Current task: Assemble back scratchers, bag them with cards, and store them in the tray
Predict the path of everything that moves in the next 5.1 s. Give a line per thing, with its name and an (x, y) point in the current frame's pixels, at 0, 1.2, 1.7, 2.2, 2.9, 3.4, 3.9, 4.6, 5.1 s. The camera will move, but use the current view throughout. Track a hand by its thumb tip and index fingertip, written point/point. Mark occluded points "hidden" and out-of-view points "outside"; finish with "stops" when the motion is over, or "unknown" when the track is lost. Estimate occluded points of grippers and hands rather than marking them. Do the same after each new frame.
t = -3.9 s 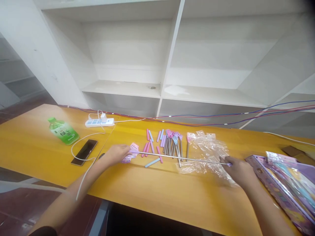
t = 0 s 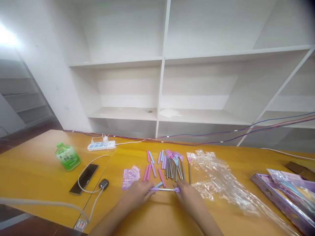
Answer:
purple telescopic back scratcher: (166, 189) (176, 185) (196, 197) (198, 201) (166, 168) (158, 170) (162, 166) (165, 168) (162, 167)
clear plastic bag: (204, 189) (204, 189) (204, 189) (204, 189) (204, 189) (204, 189) (204, 189) (198, 192) (189, 169)
left hand: (155, 192)/(153, 191) (129, 177)/(130, 180) (120, 180)/(119, 181) (127, 185)/(124, 186) (151, 169)/(148, 173) (152, 171)/(148, 172) (150, 171)/(151, 172) (153, 174)/(156, 176) (153, 174)/(155, 176)

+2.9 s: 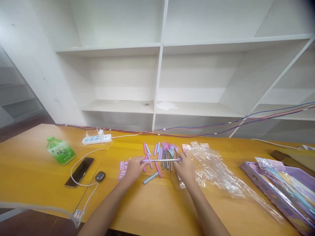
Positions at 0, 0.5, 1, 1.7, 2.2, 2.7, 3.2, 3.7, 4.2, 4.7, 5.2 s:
purple telescopic back scratcher: (161, 160) (154, 162) (158, 158) (161, 160) (158, 159) (145, 153) (146, 154) (147, 154) (160, 158) (172, 158) (163, 159)
clear plastic bag: (201, 177) (201, 177) (201, 177) (191, 181) (184, 161) (162, 149) (137, 162) (133, 161) (135, 161) (125, 160) (131, 158)
left hand: (147, 162)/(144, 166) (148, 163)/(144, 164) (146, 163)/(147, 164) (149, 166)/(152, 168) (149, 166)/(151, 168) (148, 165)/(151, 170) unknown
right hand: (177, 157)/(179, 160) (163, 163)/(163, 163) (171, 159)/(170, 156) (182, 176)/(183, 170) (185, 163)/(186, 163) (176, 155)/(180, 156) (156, 165)/(156, 168) (160, 167)/(160, 164) (154, 168)/(155, 168) (170, 159)/(167, 162) (155, 166)/(157, 165)

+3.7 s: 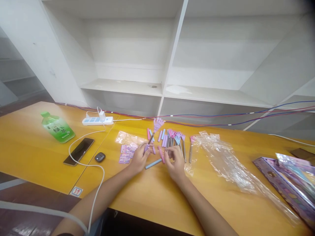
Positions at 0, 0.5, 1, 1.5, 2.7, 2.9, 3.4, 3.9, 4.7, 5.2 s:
purple telescopic back scratcher: (151, 138) (165, 144) (180, 145) (169, 145) (156, 150) (156, 150) (156, 150) (156, 150) (156, 151) (150, 147)
clear plastic bag: (137, 142) (139, 143) (127, 139) (135, 138) (126, 139) (126, 139) (127, 138) (129, 138) (133, 138) (127, 136)
left hand: (151, 148)/(154, 147) (156, 155)/(160, 148) (146, 146)/(148, 140) (149, 149)/(151, 143) (141, 141)/(137, 141) (141, 140)/(138, 140) (138, 137)/(136, 137) (141, 138)/(138, 139) (151, 148)/(146, 141) (141, 141)/(139, 139)
right hand: (165, 152)/(164, 150) (159, 153)/(158, 153) (177, 146)/(173, 148) (159, 151)/(160, 151) (160, 154)/(158, 159) (160, 154)/(159, 159) (160, 154)/(158, 159) (160, 154)/(159, 159) (160, 154)/(157, 159) (161, 158)/(159, 153)

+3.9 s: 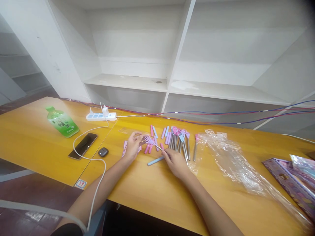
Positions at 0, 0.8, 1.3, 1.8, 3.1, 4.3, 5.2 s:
purple telescopic back scratcher: (158, 147) (159, 148) (152, 144) (147, 141) (150, 141) (153, 135) (154, 136)
clear plastic bag: (132, 133) (136, 134) (130, 132) (132, 132) (148, 138) (152, 134) (153, 134)
left hand: (144, 134)/(140, 135) (154, 144)/(149, 137) (143, 137)/(142, 135) (142, 139)/(140, 135) (156, 147)/(157, 150) (160, 157)/(159, 147) (161, 157)/(160, 146)
right hand: (163, 151)/(161, 156) (163, 151)/(160, 156) (164, 155)/(162, 149) (163, 155)/(159, 151) (157, 160)/(157, 156) (158, 156)/(159, 158) (160, 155)/(160, 154)

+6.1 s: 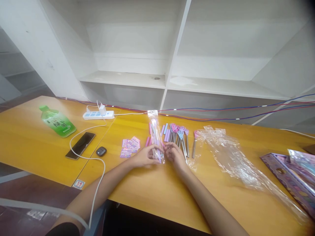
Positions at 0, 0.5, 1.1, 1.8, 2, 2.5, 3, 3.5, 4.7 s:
purple telescopic back scratcher: (157, 139) (169, 155) (167, 157) (159, 165) (156, 168) (150, 179) (150, 182) (150, 187) (148, 187)
clear plastic bag: (156, 137) (169, 153) (167, 154) (159, 163) (156, 166) (150, 176) (150, 180) (151, 185) (148, 185)
small pink and purple card: hidden hidden hidden (146, 141) (145, 141) (154, 144) (157, 147) (159, 149) (153, 154)
left hand: (162, 165)/(163, 153) (156, 152)/(161, 152) (136, 143)/(136, 139) (152, 142)/(149, 143) (150, 139)/(150, 146) (155, 144)/(155, 149) unknown
right hand: (167, 148)/(166, 146) (169, 143)/(170, 147) (166, 146)/(167, 150) (157, 152)/(157, 152) (153, 156)/(154, 155) (161, 149)/(162, 146) (159, 150)/(160, 151) (159, 149)/(162, 151) (158, 157)/(157, 158)

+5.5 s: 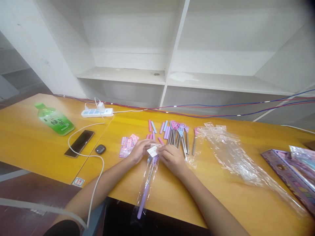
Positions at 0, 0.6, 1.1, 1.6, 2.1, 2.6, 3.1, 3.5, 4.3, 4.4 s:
small pink and purple card: (153, 151) (155, 150) (158, 147) (160, 145) (165, 140) (166, 139) (164, 139) (163, 140) (161, 143) (160, 144)
left hand: (151, 141)/(157, 142) (151, 140)/(156, 142) (156, 145)/(157, 138) (159, 152)/(157, 135) (156, 155)/(162, 145) (158, 155)/(161, 139) (155, 148)/(158, 138) stops
right hand: (158, 153)/(157, 156) (161, 153)/(159, 155) (163, 149)/(162, 151) (165, 147)/(163, 148) (167, 144)/(169, 141) (171, 142)/(171, 142) (169, 142)/(169, 141) (168, 143)/(168, 140) (167, 144)/(163, 141) (167, 145)/(163, 141)

